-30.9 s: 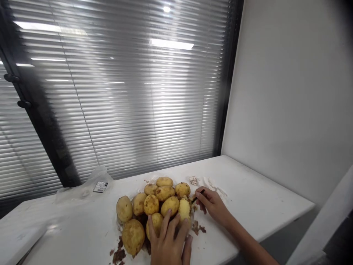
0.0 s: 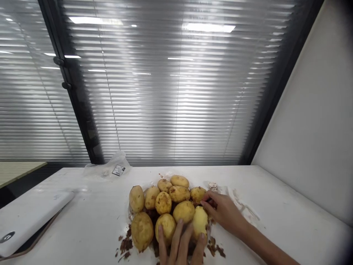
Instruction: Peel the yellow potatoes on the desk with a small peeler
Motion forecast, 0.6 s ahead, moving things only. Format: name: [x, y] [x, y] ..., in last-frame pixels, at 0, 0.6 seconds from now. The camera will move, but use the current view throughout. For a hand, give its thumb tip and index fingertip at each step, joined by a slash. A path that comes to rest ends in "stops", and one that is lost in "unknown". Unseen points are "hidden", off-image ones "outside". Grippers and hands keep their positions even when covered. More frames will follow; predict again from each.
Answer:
right hand: [202, 200]/[203, 205] [209, 198]/[209, 198]

